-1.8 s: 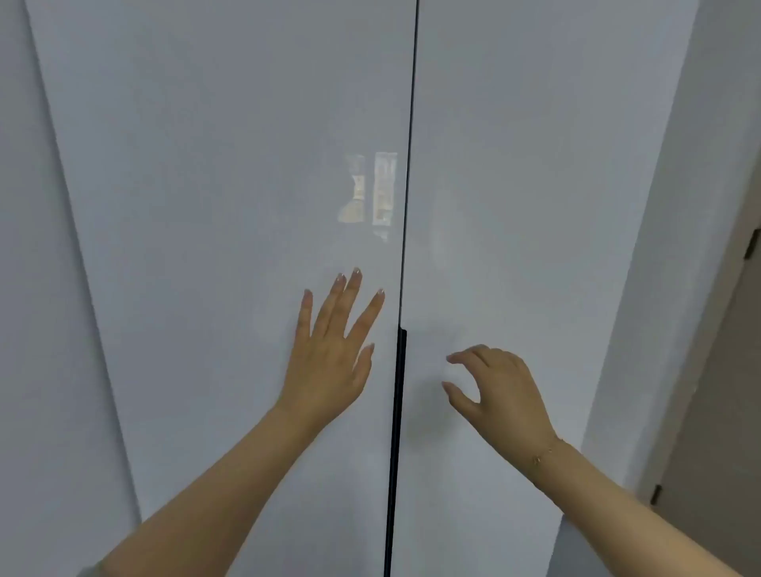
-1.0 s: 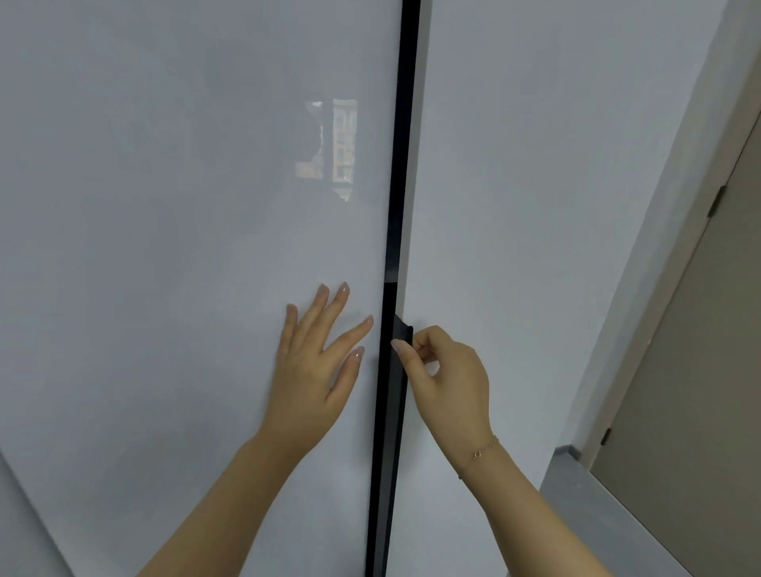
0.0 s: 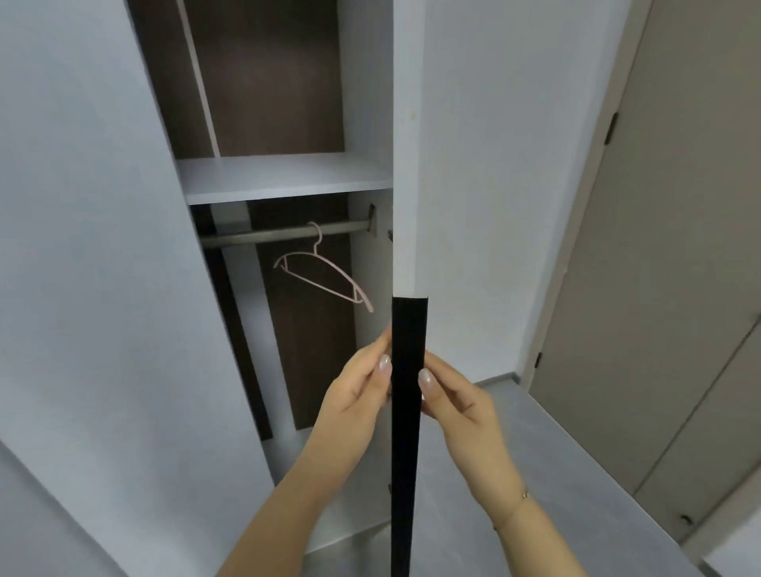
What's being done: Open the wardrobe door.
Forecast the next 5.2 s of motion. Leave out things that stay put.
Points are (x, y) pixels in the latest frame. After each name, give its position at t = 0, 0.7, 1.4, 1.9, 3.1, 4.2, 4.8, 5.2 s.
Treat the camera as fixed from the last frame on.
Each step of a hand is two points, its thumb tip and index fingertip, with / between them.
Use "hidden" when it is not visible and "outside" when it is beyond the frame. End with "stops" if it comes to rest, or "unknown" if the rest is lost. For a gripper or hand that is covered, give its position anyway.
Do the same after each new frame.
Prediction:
white wardrobe door with black handle: (409, 292) (506, 301) (389, 309) (389, 309) hidden hidden hidden hidden
plain white wardrobe door: (107, 309) (107, 309) (107, 309) (107, 309) outside outside outside outside
left hand: (391, 360)/(399, 323) (543, 370)/(535, 324) (179, 372)/(181, 340) (132, 331)/(98, 304) (32, 425)/outside outside outside unknown
right hand: (420, 375)/(408, 340) (560, 362)/(537, 347) (261, 383)/(250, 367) (217, 285)/(213, 279) (87, 432)/(67, 423) outside outside unknown

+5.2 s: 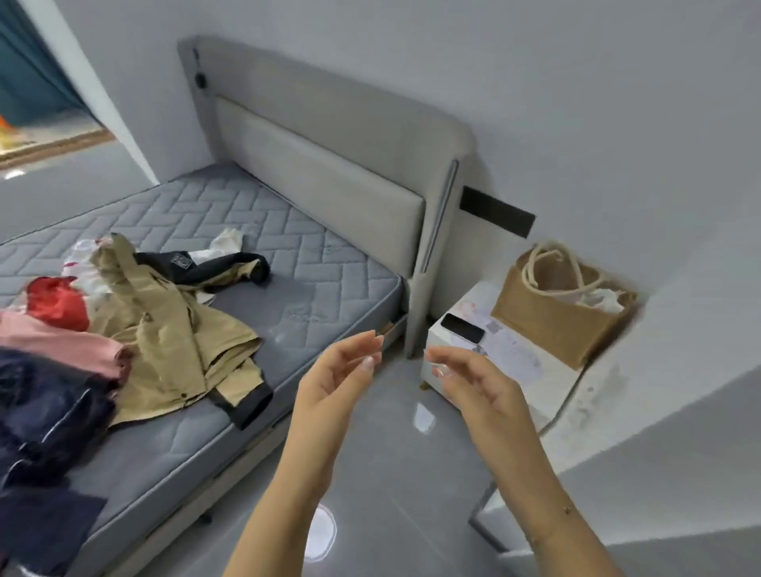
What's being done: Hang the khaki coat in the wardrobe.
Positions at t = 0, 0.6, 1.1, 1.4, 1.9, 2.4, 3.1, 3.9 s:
khaki coat with black sleeves: (172, 333) (172, 333) (172, 333) (172, 333) (181, 320) (149, 298) (145, 280) (183, 325)
left hand: (369, 365)/(379, 341) (89, 324)/(89, 307) (76, 254)/(78, 248) (79, 260)/(79, 256) (134, 268)/(125, 279) (102, 248)/(112, 249) (108, 234)/(108, 222) (164, 258)/(166, 256)
right hand: (437, 371)/(421, 355) (129, 313)/(113, 304) (109, 238)/(102, 230) (111, 236)/(109, 233) (155, 259)/(151, 255) (122, 236)/(137, 240) (153, 208)/(148, 202) (175, 245)/(194, 219)

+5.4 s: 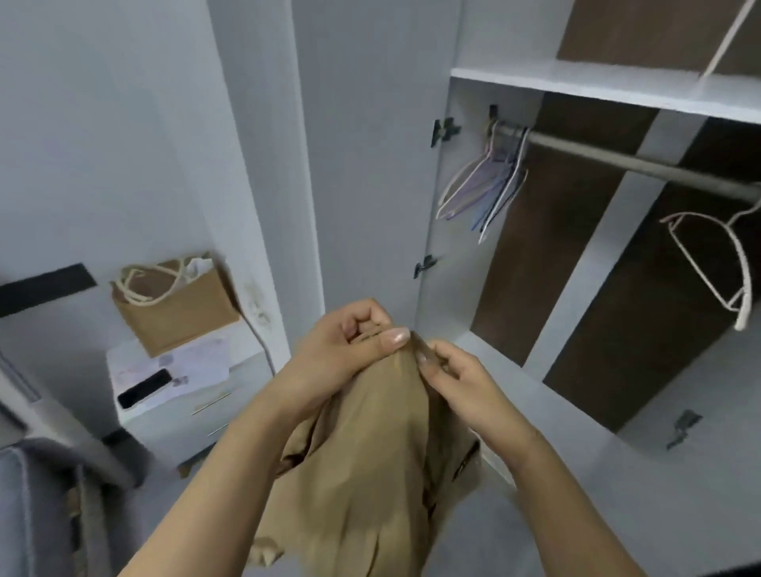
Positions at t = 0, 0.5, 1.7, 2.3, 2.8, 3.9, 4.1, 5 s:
khaki coat with black sleeves: (363, 464) (476, 356) (571, 287) (567, 246) (518, 242) (432, 266) (440, 256) (490, 250)
pink plastic hanger: (713, 250) (713, 250) (713, 250) (705, 254) (623, 244) (493, 246) (508, 236) (560, 162)
left hand: (412, 334)/(389, 343) (532, 239)/(502, 234) (579, 209)/(589, 222) (602, 190)/(614, 200) (540, 173)/(544, 186) (479, 212)/(482, 214) (492, 204)/(502, 198) (539, 139)/(541, 145)
right hand: (411, 350)/(401, 363) (505, 306)/(494, 296) (671, 253)/(670, 239) (704, 228)/(706, 235) (644, 232)/(645, 261) (494, 224)/(500, 258) (507, 210)/(515, 249) (557, 303)/(549, 311)

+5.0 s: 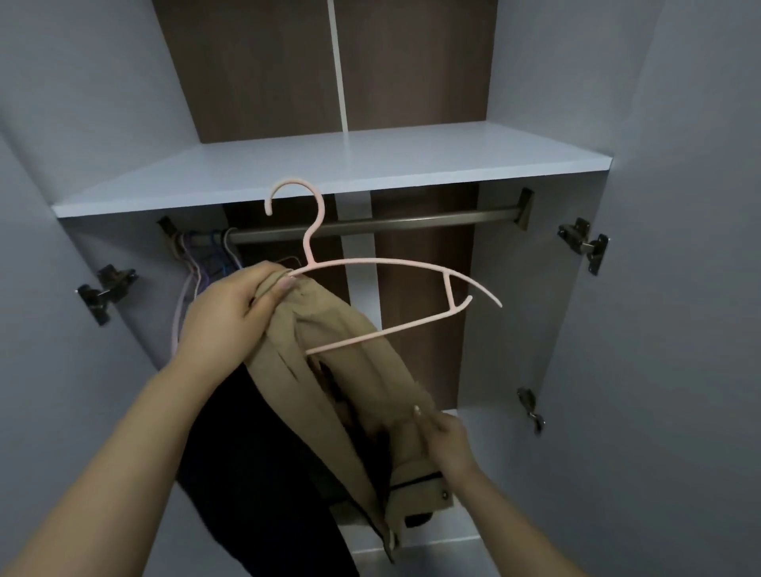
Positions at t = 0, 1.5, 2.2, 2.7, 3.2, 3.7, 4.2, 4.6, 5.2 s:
khaki coat with black sleeves: (315, 428) (305, 375) (320, 197) (355, 95) (366, 178) (356, 185) (340, 224) (324, 248) (342, 251)
pink plastic hanger: (327, 285) (283, 185) outside outside (359, 116) (356, 104) (348, 117) stops
left hand: (289, 278)/(297, 284) (186, 163)/(207, 157) outside outside (331, 122)/(332, 124) (335, 100)/(336, 104) (318, 151)/(325, 140) (315, 313)/(322, 294) (318, 345)/(337, 359)
right hand: (414, 414)/(424, 438) (371, 194)/(396, 227) outside/(447, 11) outside (405, 119)/(400, 109) (353, 142)/(348, 135) (350, 127)/(354, 126) (369, 290)/(364, 267) (391, 386)/(397, 387)

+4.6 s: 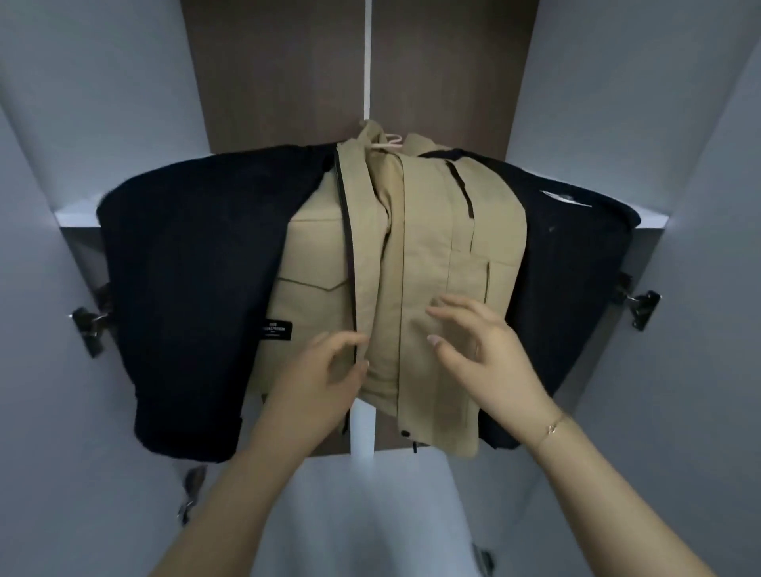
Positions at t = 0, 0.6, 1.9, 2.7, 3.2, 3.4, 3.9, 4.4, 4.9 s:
khaki coat with black sleeves: (380, 285) (374, 284) (375, 353) (373, 359) (383, 359) (385, 359) (393, 365) (381, 347) (378, 352)
left hand: (368, 360)/(378, 339) (345, 387)/(362, 403) (414, 535)/(412, 565) (367, 567)/(389, 550) (391, 546)/(410, 539) (395, 552)/(399, 516) outside/(421, 570) (390, 557)/(387, 570) (385, 570)/outside
right hand: (430, 337)/(423, 310) (421, 437)/(421, 435) outside outside outside/(419, 541) outside/(422, 549) outside outside (418, 533)/(412, 565)

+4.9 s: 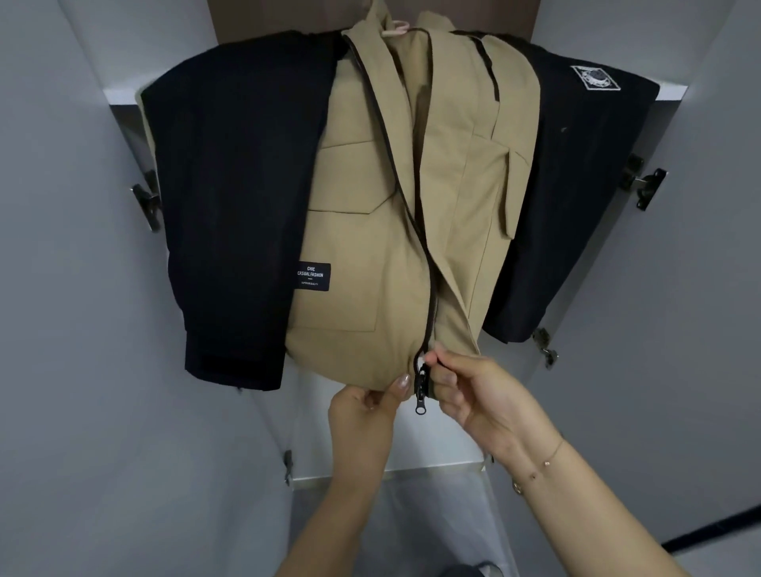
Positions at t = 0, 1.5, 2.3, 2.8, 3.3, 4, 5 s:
khaki coat with black sleeves: (398, 208) (390, 215) (379, 229) (389, 214) (367, 232) (401, 231) (435, 244)
pink plastic hanger: (395, 31) (395, 31) (395, 31) (395, 31) (395, 31) (395, 31) (416, 140)
left hand: (405, 377)/(406, 386) (351, 416)/(357, 428) (379, 385)/(360, 396) (414, 242)/(412, 236) (347, 285)/(352, 307) (401, 215)/(403, 245) (428, 179)/(433, 193)
right hand: (431, 347)/(426, 362) (425, 235)/(423, 275) (421, 168)/(428, 169) (402, 165)/(415, 169) (394, 151)/(411, 147) (404, 170)/(422, 163) (432, 107)/(442, 107)

